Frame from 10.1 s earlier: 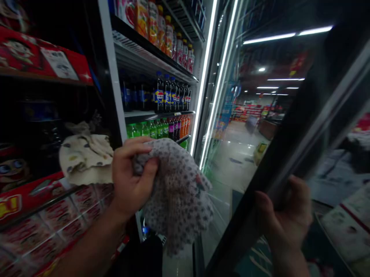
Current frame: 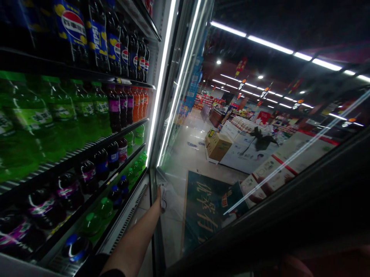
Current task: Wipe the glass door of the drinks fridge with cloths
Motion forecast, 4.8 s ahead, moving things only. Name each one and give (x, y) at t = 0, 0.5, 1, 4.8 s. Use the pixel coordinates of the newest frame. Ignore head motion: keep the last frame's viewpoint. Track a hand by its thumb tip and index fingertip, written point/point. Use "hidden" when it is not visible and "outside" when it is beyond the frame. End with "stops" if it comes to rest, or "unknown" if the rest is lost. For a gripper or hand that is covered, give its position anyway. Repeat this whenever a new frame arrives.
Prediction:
grey dotted cloth: hidden (214, 108) (182, 171) hidden

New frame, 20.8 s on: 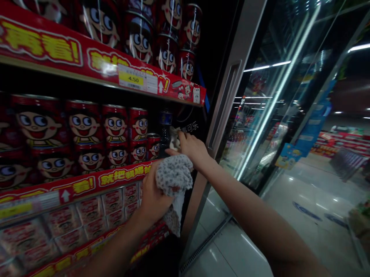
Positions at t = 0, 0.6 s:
grey dotted cloth: (175, 183) (178, 150)
cream spotted cloth: (175, 141) (207, 137)
left hand: (175, 181)/(171, 164) (170, 152)/(184, 130)
right hand: (169, 148)/(178, 134) (213, 138)/(211, 125)

